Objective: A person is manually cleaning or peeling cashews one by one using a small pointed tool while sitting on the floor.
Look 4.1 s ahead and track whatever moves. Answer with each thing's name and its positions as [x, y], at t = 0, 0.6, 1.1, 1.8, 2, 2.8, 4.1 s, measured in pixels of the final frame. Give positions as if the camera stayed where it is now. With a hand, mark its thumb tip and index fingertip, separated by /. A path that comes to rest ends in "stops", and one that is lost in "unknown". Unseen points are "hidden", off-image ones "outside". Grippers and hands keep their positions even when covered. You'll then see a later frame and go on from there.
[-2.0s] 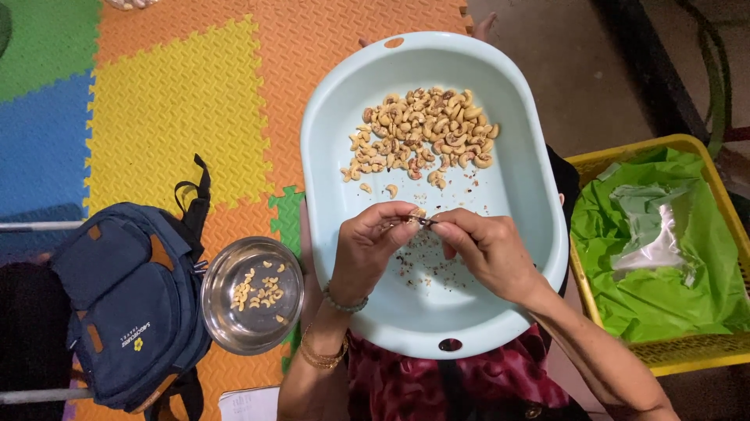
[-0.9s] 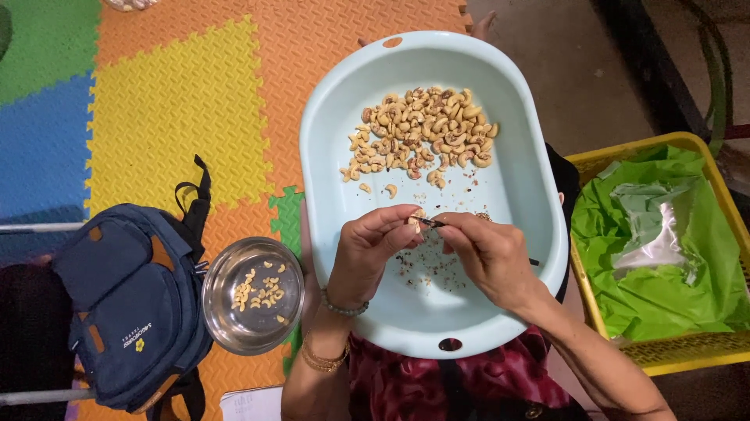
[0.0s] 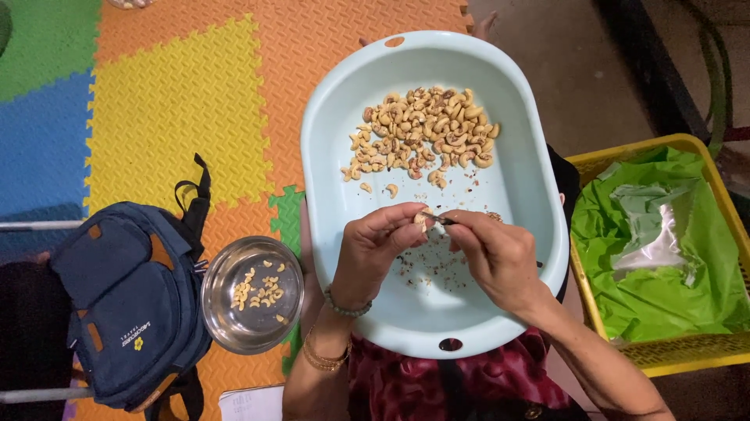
right hand: [452, 225]/[440, 222] [452, 225]/[442, 218] [445, 226]/[432, 225] [444, 227]/[428, 229] [444, 226]/[425, 240] [444, 224]/[434, 223] [442, 225]/[433, 228]

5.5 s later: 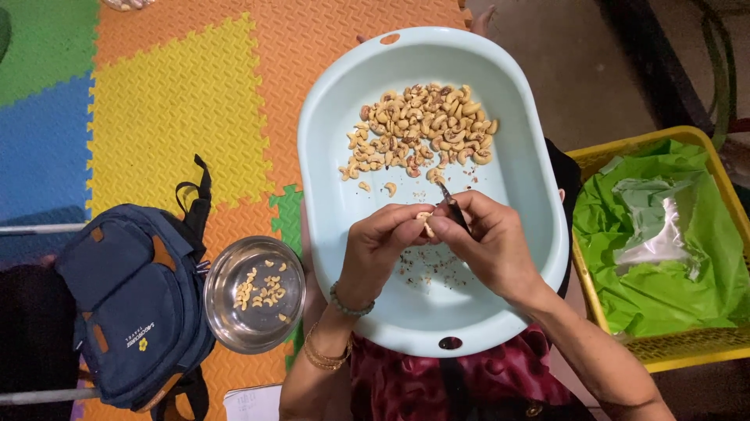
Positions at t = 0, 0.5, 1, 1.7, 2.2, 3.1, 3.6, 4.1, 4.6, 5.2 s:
small black-handled peeling knife: [455, 210] [444, 223] [443, 225] [446, 227] [460, 217] [481, 231] [478, 234] [448, 230] stops
single cashew nut: [427, 223] [411, 219] [415, 225] [421, 226] [426, 232] [432, 227] [428, 223] [418, 218] [415, 212] [416, 211]
left hand: [418, 222]/[433, 210] [401, 220]/[406, 208] [406, 223]/[413, 212] [413, 227]/[421, 218] [417, 231]/[424, 215] [431, 238]/[435, 219] [419, 223]/[424, 211] [405, 213]/[413, 200] stops
right hand: [434, 221]/[432, 215] [459, 231]/[447, 222] [454, 231]/[442, 216] [457, 233]/[448, 219] [458, 223]/[449, 210] [448, 230]/[446, 223] [447, 232]/[443, 226] [456, 234]/[446, 225] stops

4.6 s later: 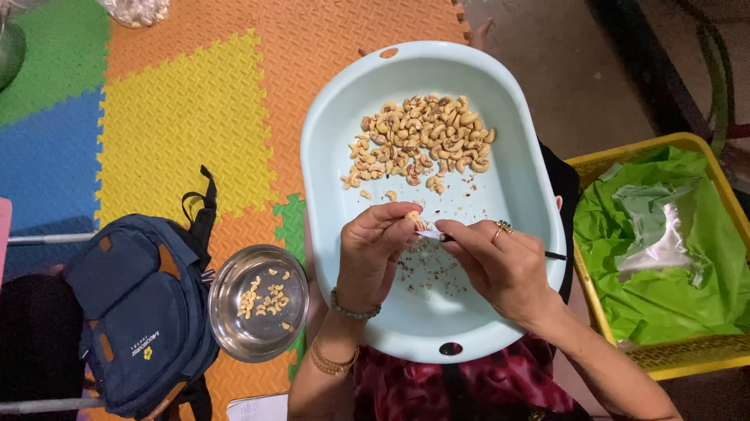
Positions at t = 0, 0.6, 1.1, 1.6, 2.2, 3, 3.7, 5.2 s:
small black-handled peeling knife: [443, 236] [442, 236] [442, 236] [441, 232] [454, 227] [450, 238] [456, 226] [484, 240]
single cashew nut: [415, 220] [415, 219] [418, 221] [419, 220] [427, 226] [422, 223] [421, 230] [446, 237]
left hand: [406, 224]/[408, 210] [407, 225]/[409, 205] [410, 226]/[410, 206] [412, 224]/[412, 204] [420, 228]/[422, 210] [415, 227]/[415, 211] [412, 228]/[418, 218] [448, 256]/[445, 225]
right hand: [453, 244]/[444, 230] [453, 240]/[442, 227] [454, 241]/[443, 227] [451, 238]/[443, 228] [463, 232]/[453, 221] [459, 242]/[450, 233] [463, 231]/[453, 223] [456, 235]/[450, 226]

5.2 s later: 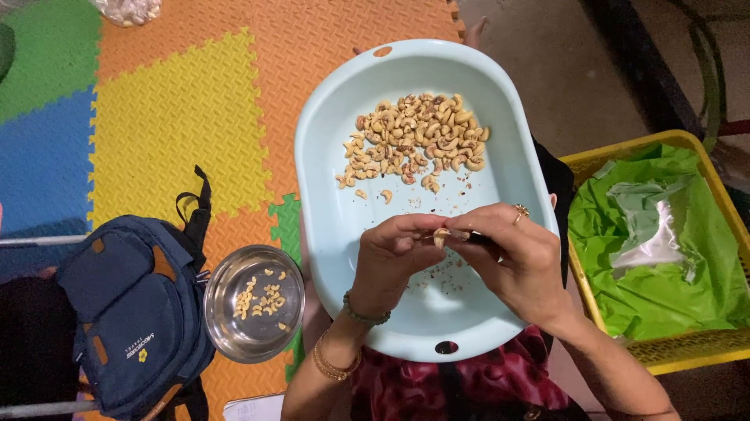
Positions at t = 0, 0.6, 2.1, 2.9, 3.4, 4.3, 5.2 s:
small black-handled peeling knife: [478, 239] [484, 243] [453, 235] [451, 233] [450, 232] [449, 227] [463, 236]
single cashew nut: [441, 236] [438, 241] [431, 220] [432, 222] [429, 223] [427, 219] [426, 226]
left hand: [443, 255]/[439, 225] [437, 258]/[438, 233] [422, 221]/[433, 203] [422, 226]/[430, 206] [420, 228]/[426, 206] [416, 225]/[424, 203] [419, 237]/[425, 217]

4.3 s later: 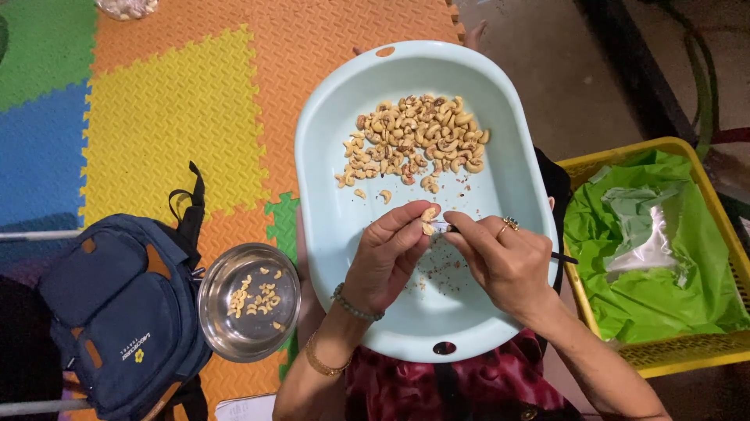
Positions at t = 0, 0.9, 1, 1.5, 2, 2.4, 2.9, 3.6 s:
small black-handled peeling knife: [450, 228] [465, 236] [470, 236] [478, 228] [471, 241] [473, 239] [491, 220] [473, 221]
single cashew nut: [428, 220] [428, 226] [429, 227] [435, 228] [432, 226] [427, 225] [449, 228] [429, 235]
left hand: [417, 225]/[424, 204] [420, 237]/[426, 217] [424, 240]/[431, 219] [420, 237]/[428, 221] [432, 241]/[429, 219] [432, 238]/[419, 206] [343, 246]/[343, 228] [281, 254]/[269, 233]
right hand: [452, 234]/[451, 222] [445, 236]/[441, 229] [447, 238]/[445, 231] [453, 233]/[445, 236] [442, 245]/[440, 242] [443, 236]/[435, 224] [463, 222]/[459, 227] [444, 231]/[442, 236]

